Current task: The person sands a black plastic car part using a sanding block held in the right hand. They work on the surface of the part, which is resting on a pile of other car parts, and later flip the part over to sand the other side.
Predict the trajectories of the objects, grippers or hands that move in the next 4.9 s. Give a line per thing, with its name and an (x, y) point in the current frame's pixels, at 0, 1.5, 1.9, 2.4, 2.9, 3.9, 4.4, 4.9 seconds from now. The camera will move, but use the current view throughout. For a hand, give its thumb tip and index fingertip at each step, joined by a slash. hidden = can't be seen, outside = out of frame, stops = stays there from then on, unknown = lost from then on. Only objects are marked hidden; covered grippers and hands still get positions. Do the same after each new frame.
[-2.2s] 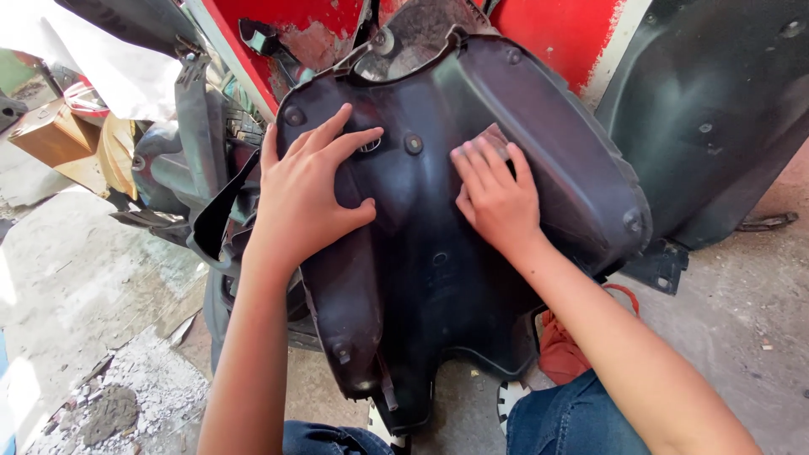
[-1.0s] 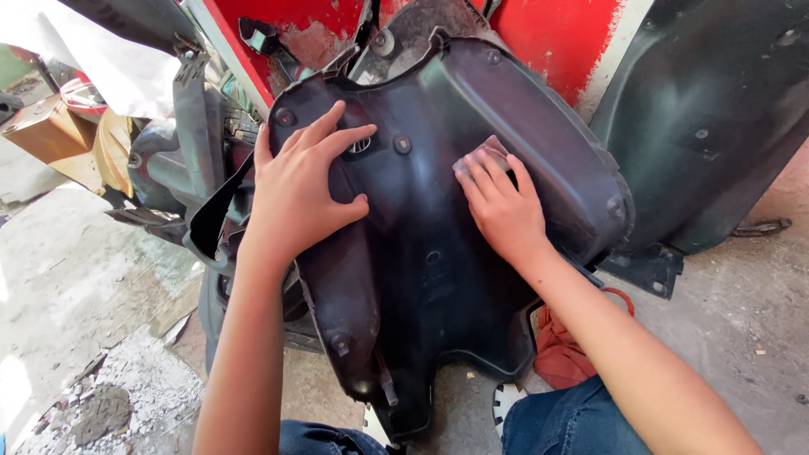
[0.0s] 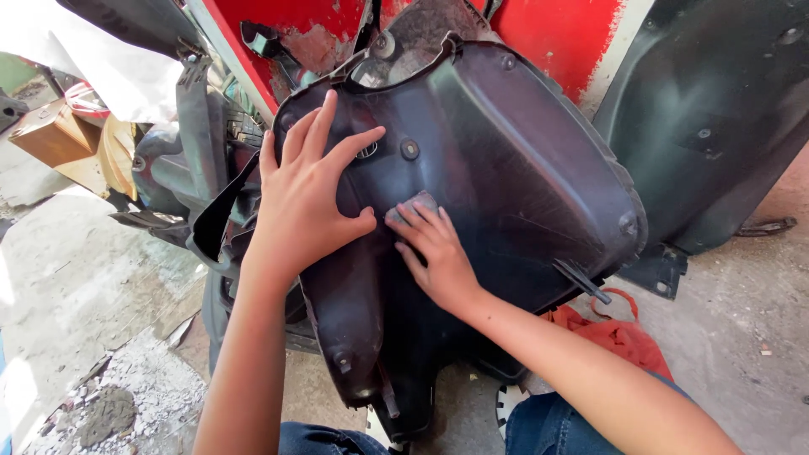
small gray-pink sanding pad: (412, 211) (470, 117) (427, 131) (418, 155) (420, 159) (414, 143) (380, 141) (388, 137)
large black plastic body panel: (447, 226) (440, 231) (438, 233) (438, 232) (440, 240) (437, 241) (440, 240) (445, 240)
left hand: (369, 216)/(378, 133) (368, 236)/(357, 150) (368, 243)/(363, 152) (352, 198)/(299, 104) (356, 181)/(305, 100) (348, 208)/(317, 95) (351, 208)/(325, 94) (355, 209)/(330, 97)
right hand: (405, 243)/(399, 212) (459, 152)/(447, 112) (422, 161)/(406, 125) (421, 181)/(400, 150) (423, 185)/(403, 152) (417, 173)/(399, 133) (392, 165)/(371, 129) (400, 166)/(373, 125)

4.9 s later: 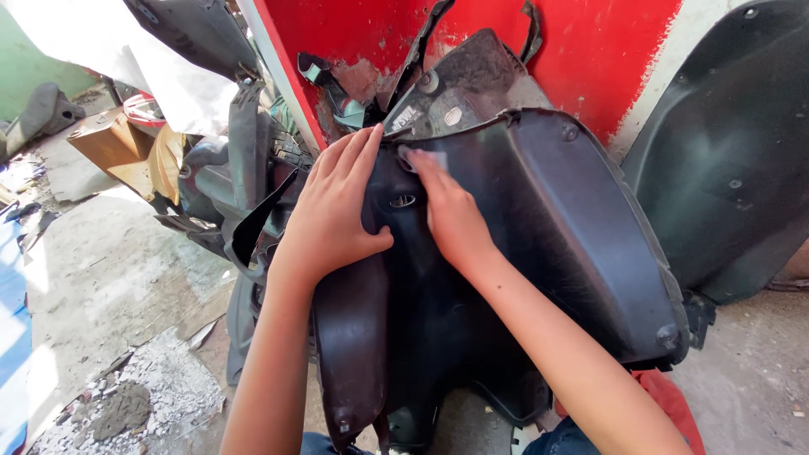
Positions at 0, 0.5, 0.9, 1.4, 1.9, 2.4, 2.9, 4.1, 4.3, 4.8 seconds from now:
small gray-pink sanding pad: (426, 163) (425, 160) (418, 168) (428, 169) (414, 176) (427, 169) (415, 161) (433, 161) (413, 171) (419, 172)
right hand: (435, 192)/(413, 151) (435, 189)/(412, 155) (430, 196)/(408, 161) (439, 196)/(415, 162) (431, 203)/(408, 169) (436, 200)/(413, 163) (431, 188)/(410, 154) (439, 187)/(416, 152) (431, 200)/(408, 168) (430, 199)/(415, 162)

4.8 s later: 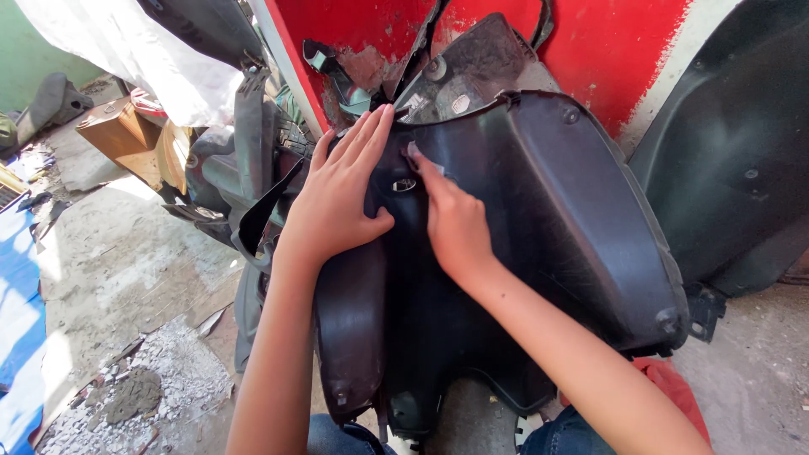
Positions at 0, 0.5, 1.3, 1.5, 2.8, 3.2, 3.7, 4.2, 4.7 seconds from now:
small gray-pink sanding pad: (425, 162) (457, 139) (463, 143) (468, 139) (470, 149) (456, 185) (458, 186) (474, 183) (473, 174)
large black plastic body panel: (475, 255) (483, 256) (481, 252) (481, 252) (478, 250) (472, 251) (474, 259) (469, 259) (457, 259)
left hand: (387, 213)/(387, 105) (393, 217)/(396, 110) (391, 214)/(394, 108) (392, 212)/(398, 104) (391, 214)/(392, 106) (386, 211)/(385, 105) (337, 142)/(322, 106) (391, 258)/(379, 188) (382, 306)/(364, 247)
right hand: (436, 189)/(420, 152) (460, 168)/(443, 133) (461, 172)/(446, 144) (465, 171)/(453, 142) (467, 177)/(454, 149) (459, 210)/(441, 181) (464, 213)/(444, 191) (478, 210)/(459, 188) (483, 198)/(460, 176)

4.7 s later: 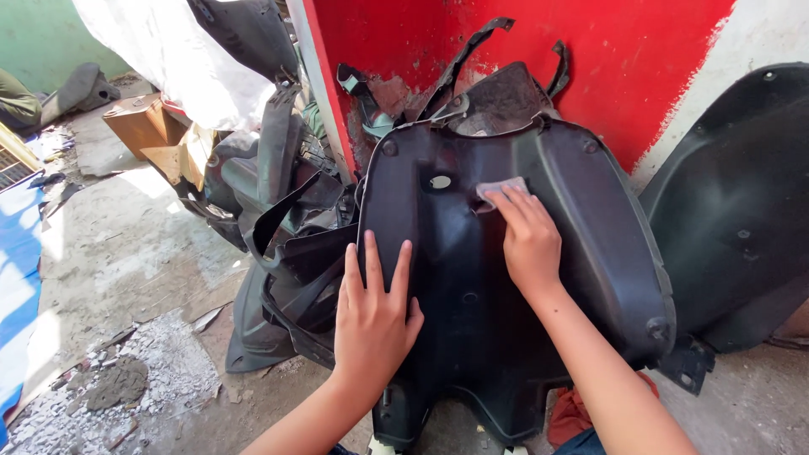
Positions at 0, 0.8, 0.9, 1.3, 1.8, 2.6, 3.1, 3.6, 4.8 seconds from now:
small gray-pink sanding pad: (503, 192) (426, 161) (411, 177) (397, 228) (399, 261) (388, 281) (375, 271) (396, 181) (397, 196)
large black plastic body panel: (485, 263) (505, 271) (503, 270) (497, 251) (487, 264) (489, 260) stops
left hand: (409, 299)/(403, 241) (412, 313)/(426, 277) (410, 309)/(425, 273) (415, 278)/(360, 203) (364, 163)/(357, 182) (387, 183)/(377, 133) (364, 177)/(372, 140) (357, 169)/(374, 142) (403, 202)/(398, 132)
right hand: (509, 215)/(491, 193) (441, 192)/(417, 169) (432, 201)/(407, 182) (419, 246)/(396, 233) (420, 279)/(397, 270) (399, 323)/(380, 297) (386, 292)/(371, 274) (392, 219)/(385, 197) (393, 244)/(389, 222)

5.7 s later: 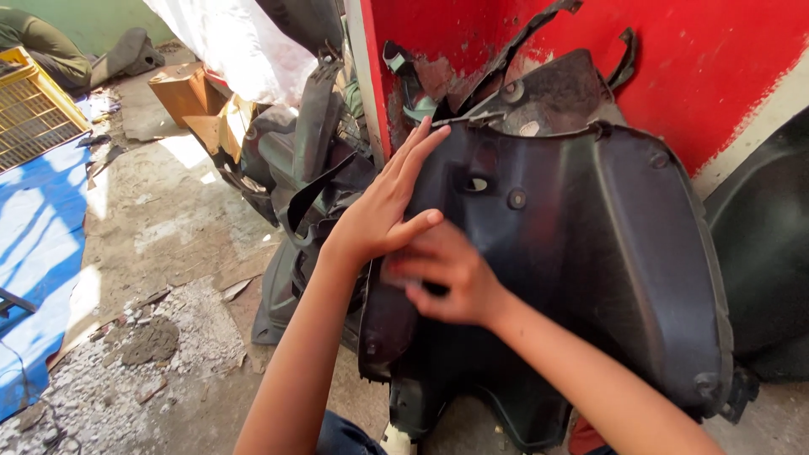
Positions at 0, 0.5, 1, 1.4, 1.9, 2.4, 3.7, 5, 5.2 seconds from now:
small gray-pink sanding pad: (402, 263) (423, 252) (391, 295) (386, 303) (420, 269) (401, 335) (378, 335) (444, 202) (442, 196)
left hand: (444, 219)/(441, 127) (436, 216)/(433, 132) (433, 209)/(435, 131) (440, 214)/(440, 132) (450, 220)/(449, 139) (447, 215)/(451, 147) (427, 198)/(441, 139) (434, 206)/(437, 133) (432, 211)/(436, 136)
right hand: (413, 285)/(404, 262) (424, 286)/(412, 265) (396, 328)/(379, 305) (396, 334)/(375, 311) (419, 321)/(401, 306) (413, 358)/(392, 347) (388, 367)/(369, 349) (429, 237)/(429, 205) (431, 229)/(426, 201)

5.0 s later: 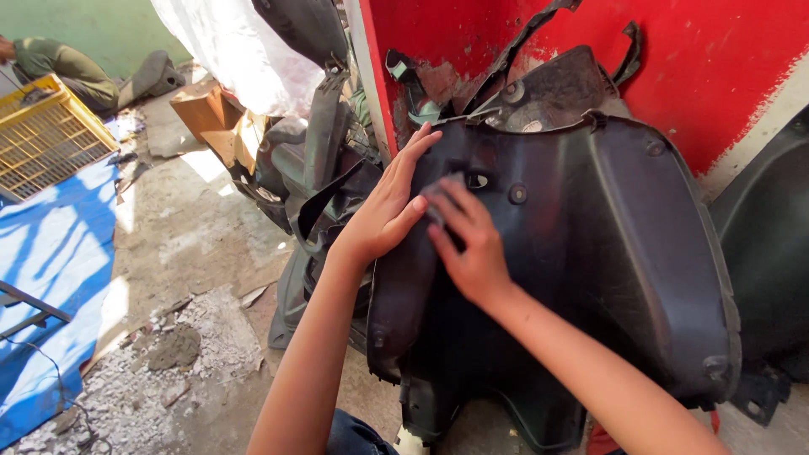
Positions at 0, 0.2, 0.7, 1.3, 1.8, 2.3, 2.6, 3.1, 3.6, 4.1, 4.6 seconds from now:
small gray-pink sanding pad: (442, 198) (440, 194) (420, 223) (427, 216) (405, 289) (437, 250) (421, 282) (426, 283) (411, 321) (421, 279) (399, 333)
left hand: (429, 202)/(432, 132) (427, 207)/(431, 134) (417, 208)/(427, 130) (426, 218)/(435, 138) (450, 222)/(445, 170) (454, 217)/(448, 170) stops
right hand: (429, 234)/(428, 203) (431, 226)/(425, 198) (409, 253)/(402, 230) (411, 261)/(408, 239) (411, 317)/(398, 296) (431, 291)/(422, 270) (420, 321)/(410, 303) (422, 325)/(416, 302) (414, 350)/(403, 335) (413, 324)/(404, 306) (403, 364)/(384, 351)

